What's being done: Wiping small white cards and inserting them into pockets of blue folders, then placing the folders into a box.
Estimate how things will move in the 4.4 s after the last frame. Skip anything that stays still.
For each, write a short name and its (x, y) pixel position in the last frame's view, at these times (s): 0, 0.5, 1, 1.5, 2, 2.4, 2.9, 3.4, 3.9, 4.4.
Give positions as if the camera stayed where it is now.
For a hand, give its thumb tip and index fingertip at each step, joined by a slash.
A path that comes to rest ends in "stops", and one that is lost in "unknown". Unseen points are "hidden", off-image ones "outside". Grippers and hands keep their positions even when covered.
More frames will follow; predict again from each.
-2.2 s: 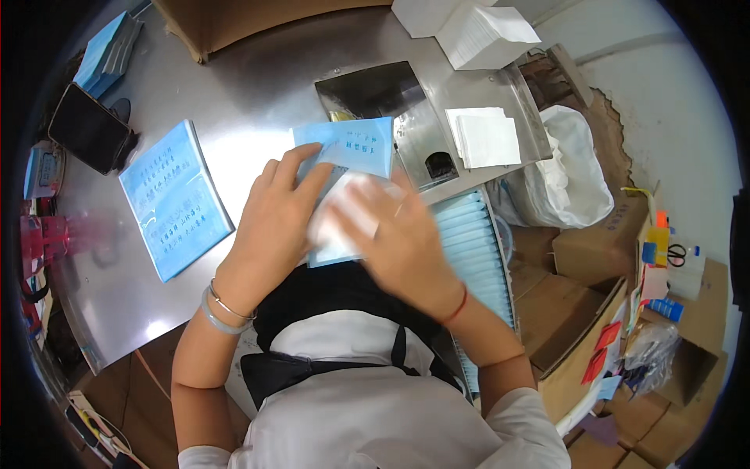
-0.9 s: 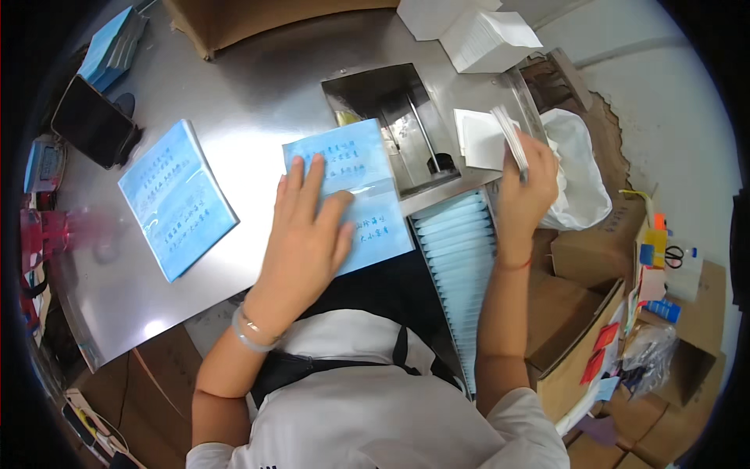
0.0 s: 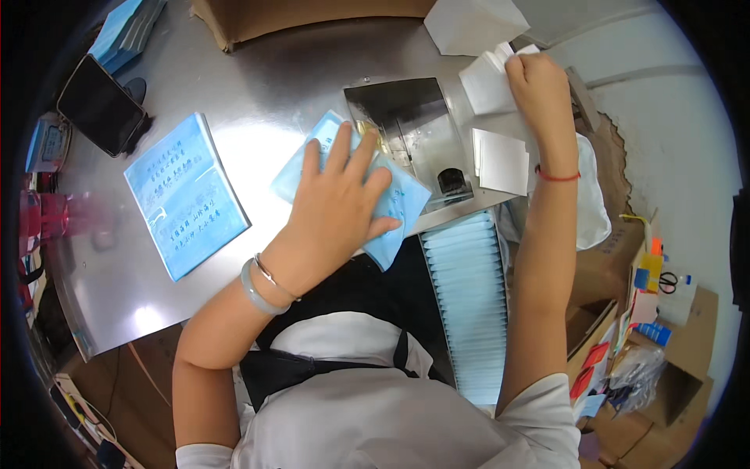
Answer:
blue printed plastic sleeve: (350, 191) (367, 198) (427, 148) (427, 148) hidden hidden hidden hidden hidden hidden
blue printed plastic sleeve: (186, 196) (186, 196) (186, 196) (186, 196) (188, 190) (191, 182) (346, 198) (336, 202) (339, 192) (346, 191)
small pile of white tissues: (500, 161) (500, 161) (486, 160) (353, 230) (557, 83) hidden hidden hidden hidden hidden
tall stack of white tissues: (493, 80) (508, 97) (508, 97) (508, 97) (508, 97) (499, 84) (503, 150) (518, 154) stops
folded white tissue bundle: hidden hidden hidden hidden hidden hidden (519, 133) (345, 182) (353, 204) (361, 224)
left hand: (380, 226)/(365, 180) (332, 226)/(348, 182) (398, 360)/(405, 297) (332, 231)/(307, 158) (216, 208)/(209, 167) (200, 208)/(184, 171) (348, 233)/(337, 211) (323, 232)/(319, 207) (347, 214)/(341, 173) (338, 213)/(324, 186)
right hand: (504, 64)/(509, 62) (360, 247)/(346, 225) (483, 137)/(491, 136) (359, 230)/(390, 204) (557, 70)/(556, 78) (498, 72)/(515, 72) (521, 139)/(517, 127) (346, 206)/(339, 189) (504, 148)/(519, 134) (523, 149)/(523, 140)

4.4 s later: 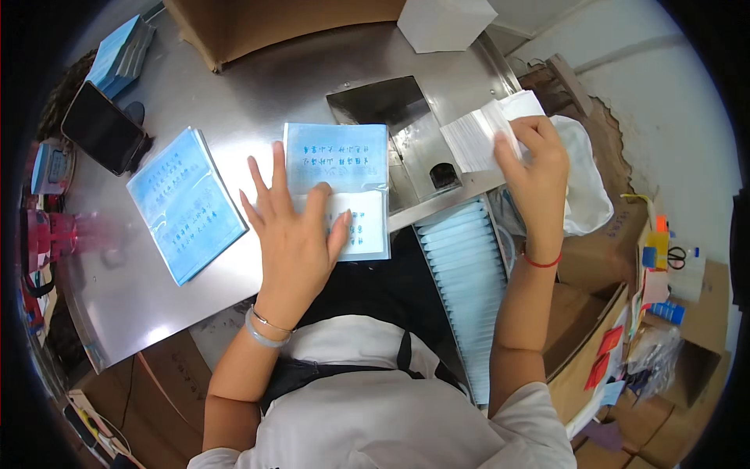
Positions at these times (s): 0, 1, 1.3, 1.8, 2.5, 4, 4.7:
blue printed plastic sleeve: (336, 191) (426, 150) (426, 150) hidden hidden hidden hidden
blue printed plastic sleeve: (186, 204) (196, 189) (192, 191) (341, 198) (335, 198) (431, 184) hidden
blue printed plastic sleeve: hidden hidden hidden (194, 203) (194, 203) (356, 208) (330, 197)
folded white tissue bundle: hidden hidden (497, 142) (342, 257) hidden hidden hidden
folded white tissue bundle: hidden hidden hidden hidden hidden (506, 149) (342, 200)
left hand: (333, 214)/(317, 190) (223, 225)/(181, 193) (213, 225)/(192, 216) (310, 242)/(313, 207) (361, 225)/(345, 187) (360, 251)/(349, 218) (329, 246)/(340, 228)
right hand: (505, 134)/(505, 126) (481, 144)/(485, 133) (494, 151)/(496, 133) (346, 261)/(327, 242) (489, 153)/(492, 133) (496, 165)/(501, 137) (382, 198)/(374, 173)

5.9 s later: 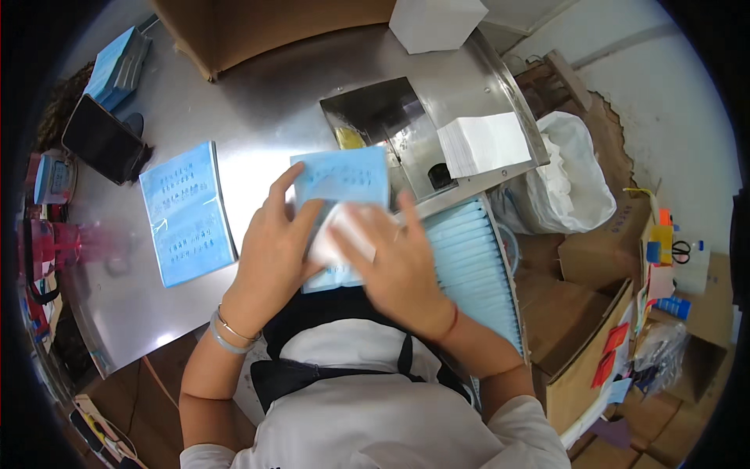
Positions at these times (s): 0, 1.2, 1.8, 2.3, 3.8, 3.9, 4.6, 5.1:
blue printed plastic sleeve: (340, 213) (423, 186) hidden hidden hidden hidden hidden hidden
blue printed plastic sleeve: (187, 212) (344, 207) (333, 202) (356, 202) hidden hidden hidden hidden
blue printed plastic sleeve: hidden (195, 210) (195, 210) (195, 210) (324, 203) (323, 194) (337, 196) (351, 204)
folded white tissue bundle: hidden (483, 136) (323, 182) (355, 236) hidden hidden hidden hidden
folded white tissue bundle: hidden hidden hidden hidden (338, 200) (306, 199) (357, 226) hidden
folded white tissue bundle: hidden hidden hidden hidden hidden hidden (462, 138) (333, 256)
left hand: (313, 234)/(329, 194) (345, 242)/(332, 219) (323, 245)/(330, 214) (352, 245)/(335, 207) (307, 249)/(298, 213) (319, 247)/(311, 223) (336, 235)/(320, 216) (312, 230)/(321, 187)
right hand: (350, 252)/(338, 228) (470, 163)/(473, 134) (466, 153)/(473, 133) (493, 166)/(487, 135) (343, 226)/(319, 207) (349, 194)/(330, 175) (461, 150)/(469, 134) (357, 254)/(335, 231)

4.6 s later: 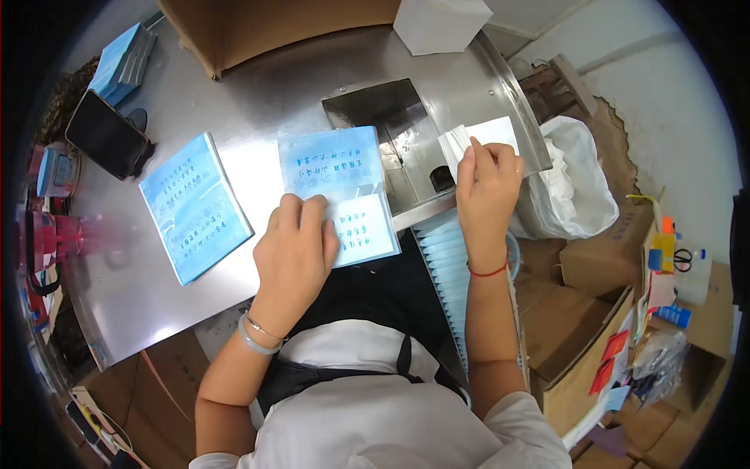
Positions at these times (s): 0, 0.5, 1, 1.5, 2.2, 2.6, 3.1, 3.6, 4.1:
blue printed plastic sleeve: (339, 197) (352, 206) (416, 147) (416, 147) hidden hidden hidden hidden hidden
blue printed plastic sleeve: (195, 208) (195, 208) (190, 203) (347, 204) (331, 196) (350, 202) (389, 159) (389, 159) hidden
blue printed plastic sleeve: hidden hidden hidden (231, 195) (218, 174) (218, 174) (225, 165) (334, 198) (335, 199)
folded white tissue bundle: (465, 143) (333, 256) hidden hidden hidden hidden hidden hidden hidden
folded white tissue bundle: hidden hidden hidden (483, 148) (406, 200) (361, 233) hidden hidden hidden
left hand: (337, 235)/(322, 216) (313, 229)/(323, 187) (210, 224)/(187, 206) (350, 242)/(345, 216) (350, 213)/(329, 179) (320, 234)/(330, 193) (232, 188)/(225, 157) (351, 234)/(332, 214) (308, 239)/(304, 199)
right hand: (464, 155)/(472, 139) (357, 255)/(336, 232) (459, 149)/(467, 134) (479, 175)/(478, 144) (461, 162)/(465, 144) (434, 197)/(426, 172) (414, 159)/(416, 147) (473, 174)/(472, 150) (506, 187)/(514, 146)

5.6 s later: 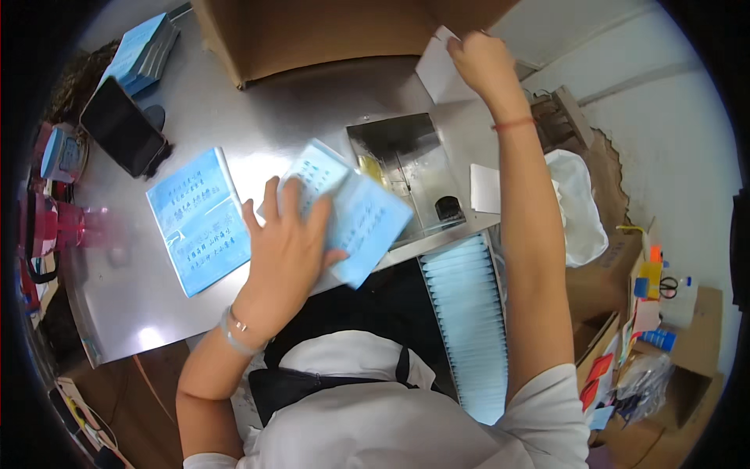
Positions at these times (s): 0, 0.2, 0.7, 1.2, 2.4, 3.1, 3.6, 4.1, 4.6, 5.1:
blue printed plastic sleeve: (336, 212) (343, 214) (359, 225) (426, 184) hidden hidden hidden hidden hidden hidden
blue printed plastic sleeve: (199, 220) (199, 220) (199, 220) (203, 214) (354, 218) (346, 213) (368, 224) (390, 176) (440, 184) hidden
blue printed plastic sleeve: hidden hidden hidden hidden (214, 210) (214, 210) (214, 210) (214, 210) (296, 210) (362, 234)
tall stack of white tissues: (485, 189) (485, 189) (485, 189) (500, 186) hidden hidden hidden hidden hidden hidden
tall stack of white tissues: (446, 68) (475, 108) (497, 180) stops
folded white tissue bundle: hidden (485, 80) (375, 225) hidden hidden hidden hidden hidden hidden hidden
left hand: (346, 254)/(346, 212) (363, 244)/(347, 201) (340, 251)/(361, 204) (213, 228)/(182, 197) (340, 267)/(346, 229) (360, 241)/(352, 200) (353, 256)/(354, 224) (388, 283)/(404, 254) (299, 237)/(280, 225) (334, 260)/(338, 238)
right hand: (459, 41)/(471, 48) (488, 89)/(490, 92) (365, 246)/(357, 230) (474, 189)/(491, 186) (428, 250)/(415, 227) (506, 178)/(507, 170) (516, 187)/(519, 166) (393, 193)/(389, 188) (504, 180)/(508, 169) (495, 176)/(505, 163)

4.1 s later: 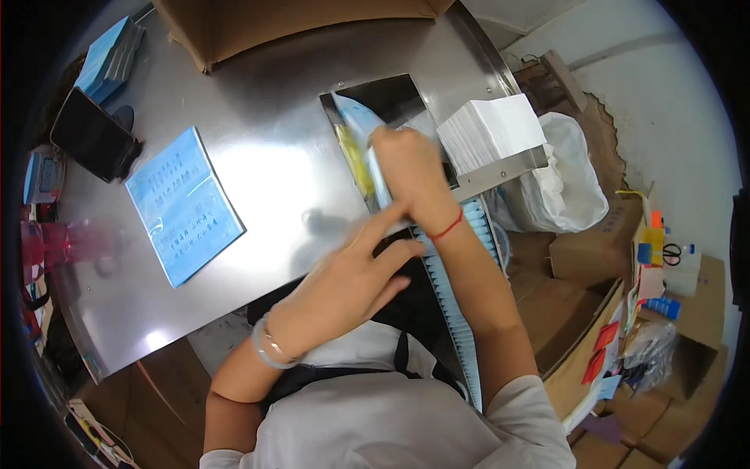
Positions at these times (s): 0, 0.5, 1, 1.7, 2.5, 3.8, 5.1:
blue printed plastic sleeve: (367, 147) (420, 150) hidden hidden hidden hidden hidden
blue printed plastic sleeve: (184, 205) (267, 193) (340, 211) (343, 209) (328, 199) (411, 154) hidden
blue printed plastic sleeve: hidden (177, 211) (177, 211) (177, 211) (177, 211) (179, 195) (343, 201)
folded white tissue bundle: hidden hidden hidden (518, 130) (313, 172) hidden hidden
left hand: (373, 261)/(387, 227) (275, 223)/(254, 212) (316, 242)/(316, 218) (318, 239)/(308, 213) (319, 243)/(324, 205) (206, 225)/(186, 222) (351, 253)/(327, 208)
right hand: (371, 165)/(366, 160) (489, 139)/(493, 127) (479, 136)/(489, 121) (502, 149)/(501, 135) (474, 158)/(476, 134) (470, 140)/(478, 125) (483, 151)/(482, 131)

